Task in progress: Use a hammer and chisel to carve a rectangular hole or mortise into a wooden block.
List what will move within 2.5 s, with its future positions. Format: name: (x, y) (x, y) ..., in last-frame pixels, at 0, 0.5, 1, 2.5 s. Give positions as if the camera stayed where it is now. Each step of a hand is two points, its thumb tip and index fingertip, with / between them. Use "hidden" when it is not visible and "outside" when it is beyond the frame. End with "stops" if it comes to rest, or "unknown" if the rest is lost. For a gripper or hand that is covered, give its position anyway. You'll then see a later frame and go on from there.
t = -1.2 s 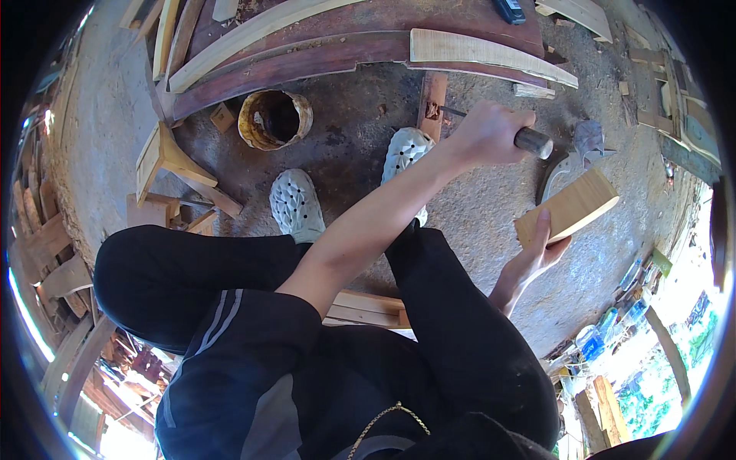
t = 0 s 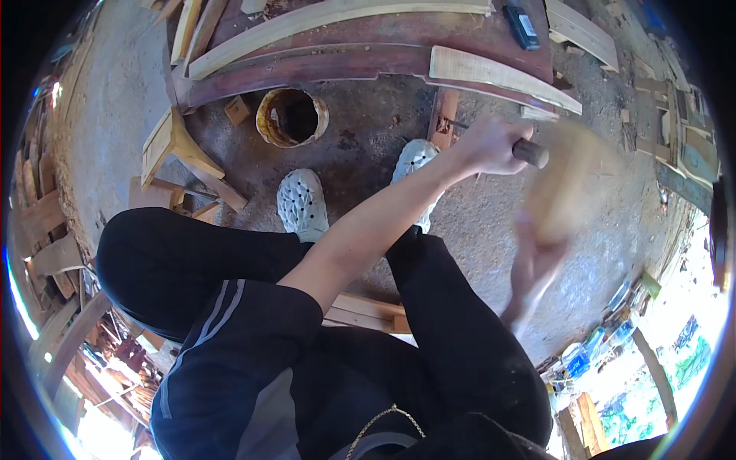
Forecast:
chisel with dark handle: (521, 148) (527, 150) (534, 148) (522, 168)
wooden block mallet: (566, 184) (620, 309) (569, 189) (593, 220)
left hand: (530, 153)/(522, 147) (527, 155)/(521, 145) (532, 153)/(528, 145) (525, 166)/(520, 162)
right hand: (548, 235)/(573, 220) (579, 249)/(595, 233) (546, 211)/(570, 210) (550, 224)/(587, 240)

